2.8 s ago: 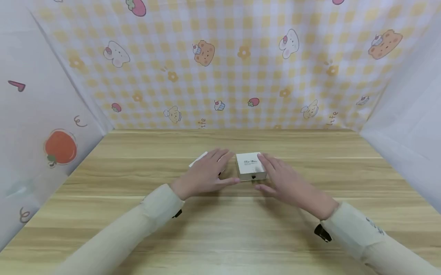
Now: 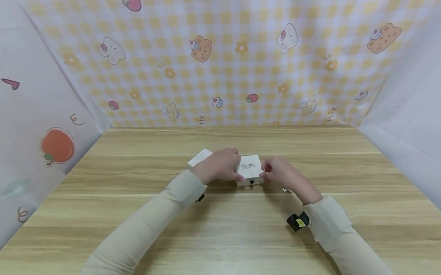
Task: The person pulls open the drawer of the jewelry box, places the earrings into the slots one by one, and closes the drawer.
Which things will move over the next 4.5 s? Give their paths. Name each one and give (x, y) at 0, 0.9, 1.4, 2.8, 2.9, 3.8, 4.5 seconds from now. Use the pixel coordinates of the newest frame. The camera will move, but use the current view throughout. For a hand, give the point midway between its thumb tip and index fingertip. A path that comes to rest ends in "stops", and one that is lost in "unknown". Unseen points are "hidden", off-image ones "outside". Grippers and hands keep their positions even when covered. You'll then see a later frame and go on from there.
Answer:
white jewelry box sleeve: (249, 169) (249, 174) (249, 175) (245, 185) (245, 184) (235, 186) (227, 191)
left hand: (237, 177) (236, 183) (235, 187) (226, 190) (226, 190) (227, 186) (223, 187)
right hand: (260, 175) (259, 181) (260, 183) (250, 197) (250, 196) (239, 192) (229, 190)

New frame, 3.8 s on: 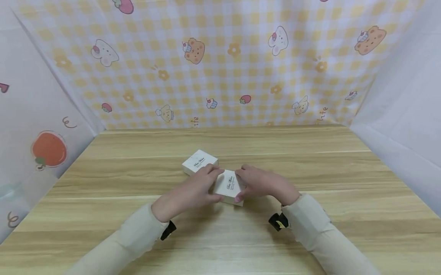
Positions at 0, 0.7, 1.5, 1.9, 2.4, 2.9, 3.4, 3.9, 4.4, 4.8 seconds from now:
white jewelry box sleeve: (229, 186) (221, 190) (215, 195) stops
left hand: (221, 185) (217, 187) (213, 195) stops
right hand: (233, 191) (224, 190) (214, 193) (214, 193) (221, 195) (231, 196) (230, 197) (232, 197) (235, 196) (239, 197)

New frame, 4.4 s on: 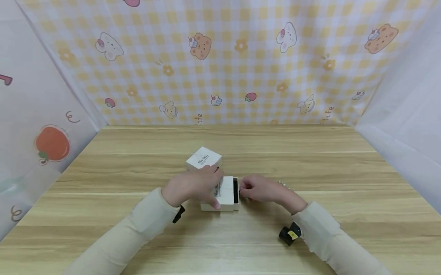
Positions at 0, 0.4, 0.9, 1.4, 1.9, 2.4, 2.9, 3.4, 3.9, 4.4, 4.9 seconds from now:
black-lined jewelry box drawer: (236, 192) (238, 193) (240, 193) (241, 193) (241, 193) (241, 193) (242, 193) (243, 193) (244, 193) (247, 193) (249, 193)
right hand: (240, 195) (244, 196) (248, 196) (252, 196) (247, 184) (235, 193) (233, 193) (234, 194) (236, 194) (245, 194) (246, 194)

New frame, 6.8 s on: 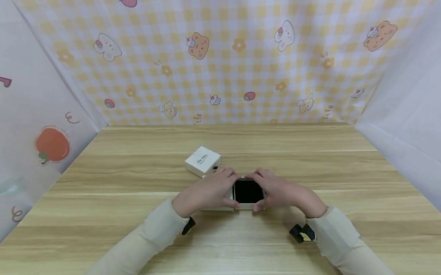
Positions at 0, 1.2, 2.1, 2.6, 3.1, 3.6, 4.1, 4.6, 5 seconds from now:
small white earring: hidden (281, 185) (280, 185) (275, 182) (268, 177) (255, 170) (250, 173) stops
left hand: (239, 193) (238, 193) (240, 193) (241, 188) (241, 184) (247, 176) (248, 177) (244, 177) (243, 176)
right hand: (247, 193) (282, 188) (279, 186) (276, 182) (270, 177) (257, 171) (249, 173) stops

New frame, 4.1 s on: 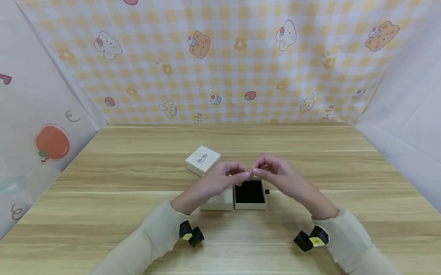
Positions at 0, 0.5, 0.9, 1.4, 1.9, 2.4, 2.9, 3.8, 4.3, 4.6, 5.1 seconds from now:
small white earring: (251, 173) (249, 172) (248, 171) (247, 172) (247, 172) (246, 173) (247, 174) (246, 178) (245, 180) (245, 182) (244, 184)
left hand: (248, 177) (245, 177) (244, 176) (244, 177) (243, 176) (241, 176) (242, 176) (238, 183) (238, 190) stops
right hand: (250, 173) (249, 175) (248, 174) (247, 175) (248, 175) (248, 175) (250, 176) (248, 181) (247, 182) (246, 184) (246, 186)

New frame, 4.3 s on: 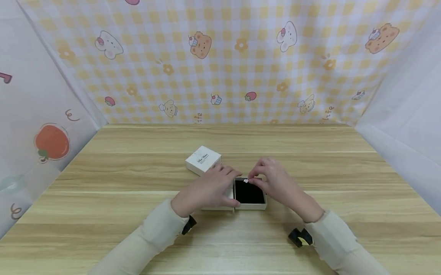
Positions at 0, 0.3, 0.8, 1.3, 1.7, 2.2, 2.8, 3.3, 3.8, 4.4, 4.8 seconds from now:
right hand: (247, 182) (246, 184) (246, 186) (246, 186) (246, 186) (245, 187) (246, 187) (249, 182) (266, 170) (277, 174) (278, 179)

